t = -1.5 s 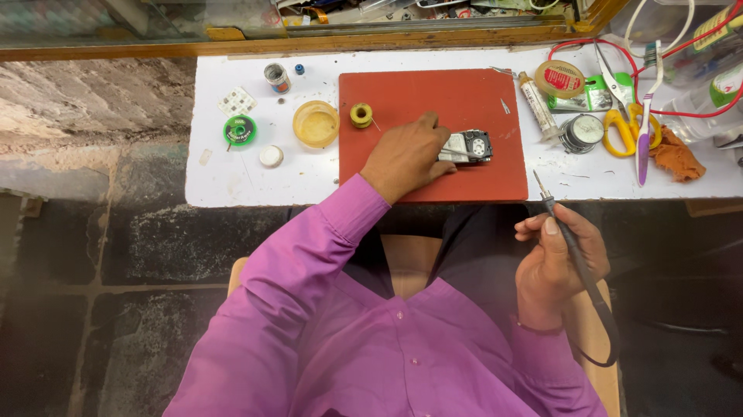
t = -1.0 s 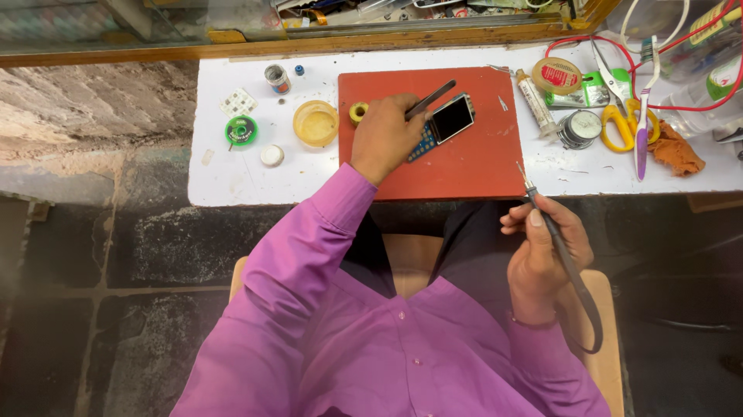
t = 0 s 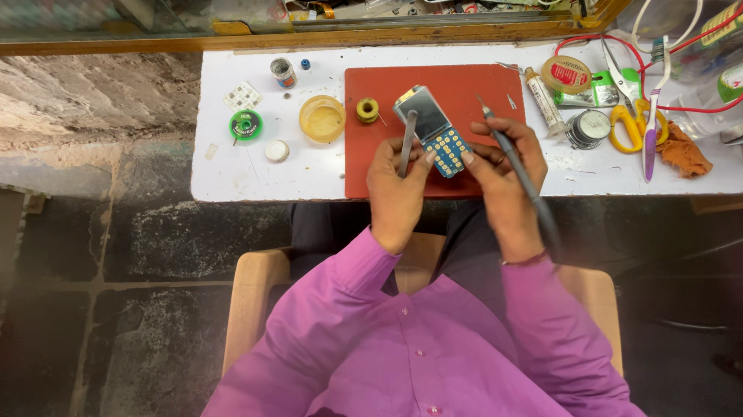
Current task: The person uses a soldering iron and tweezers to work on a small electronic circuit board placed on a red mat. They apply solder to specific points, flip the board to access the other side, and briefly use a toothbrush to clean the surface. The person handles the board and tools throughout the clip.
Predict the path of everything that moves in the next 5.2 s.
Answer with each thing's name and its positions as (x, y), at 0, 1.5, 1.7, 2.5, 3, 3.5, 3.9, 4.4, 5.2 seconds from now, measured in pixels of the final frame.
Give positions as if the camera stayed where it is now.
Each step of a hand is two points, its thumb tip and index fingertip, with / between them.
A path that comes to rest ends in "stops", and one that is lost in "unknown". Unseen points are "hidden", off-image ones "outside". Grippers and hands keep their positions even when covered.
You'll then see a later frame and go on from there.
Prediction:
phone circuit board with screen: (433, 131) (425, 152) (424, 149) (419, 150) (419, 150) (419, 150) (424, 148) (427, 143) (441, 145)
black soldering iron: (511, 154) (543, 142) (547, 135) (515, 104) stops
curved metal tweezers: (407, 144) (434, 101) stops
purple and white toothbrush: (652, 111) (652, 111) (652, 111) (652, 111) (652, 111) (672, 61) (671, 42) outside outside
left hand: (430, 153)/(419, 144) (451, 148)/(453, 121) (444, 171)/(448, 153) (472, 177)/(476, 162) (516, 398)/(570, 414) outside (428, 170)/(427, 133) (427, 162)/(429, 129) (435, 163)/(439, 131)
right hand: (467, 157)/(491, 123) (515, 136)/(533, 117) (540, 144)/(543, 114) (542, 107)/(512, 98) (524, 101)/(487, 102) (691, 60)/(699, 47) (664, 48)/(679, 29) outside outside

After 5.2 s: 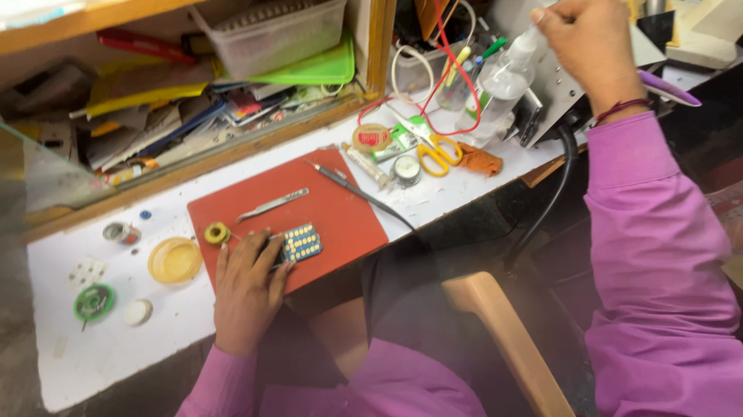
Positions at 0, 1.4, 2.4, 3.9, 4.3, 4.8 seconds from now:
phone circuit board with screen: (286, 247) (269, 264) (261, 265) (255, 270) (250, 269) (247, 273)
purple and white toothbrush: (648, 81) (363, 295) (319, 270) (309, 270) (308, 280) (303, 281)
left hand: (290, 263)/(280, 235) (295, 276)/(290, 258) (296, 284)/(302, 256) stops
right hand: (542, 17)/(551, 21) (389, 323)/(382, 292) (367, 304)/(354, 275) (366, 296)/(350, 271) (364, 307)/(348, 276) (360, 303)/(346, 275)

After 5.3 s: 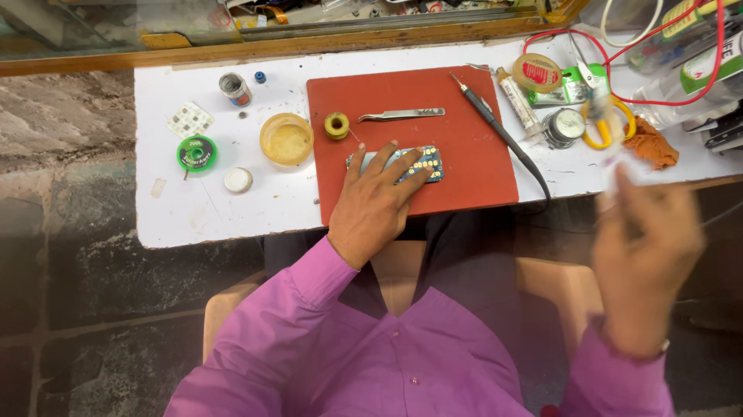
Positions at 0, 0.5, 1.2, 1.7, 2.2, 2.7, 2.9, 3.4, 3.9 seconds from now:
phone circuit board with screen: (395, 166) (392, 164) (391, 161) (388, 164) (347, 187) (347, 187) (347, 187) (383, 179) (401, 172)
purple and white toothbrush: (613, 162) (599, 93) (594, 101) stops
small thin metal pick: (481, 67) (481, 67) (475, 63) (473, 63) (396, 100) (304, 146) (301, 143) (453, 184) (455, 165)
left hand: (405, 194)/(425, 170) (406, 191)/(425, 167) (411, 188)/(426, 167) (413, 185)/(426, 159) (308, 164)/(242, 119) (304, 157)/(250, 122) (304, 157)/(249, 122) (411, 195)/(411, 167) (409, 187)/(419, 170)
right hand: (603, 197)/(610, 173) (604, 116)/(608, 101) (485, 67)/(485, 63) (480, 62)/(483, 59) (353, 142)/(347, 129) (327, 145)/(324, 141) (318, 139)/(318, 134) (468, 178)/(471, 159) (461, 163)/(461, 157)

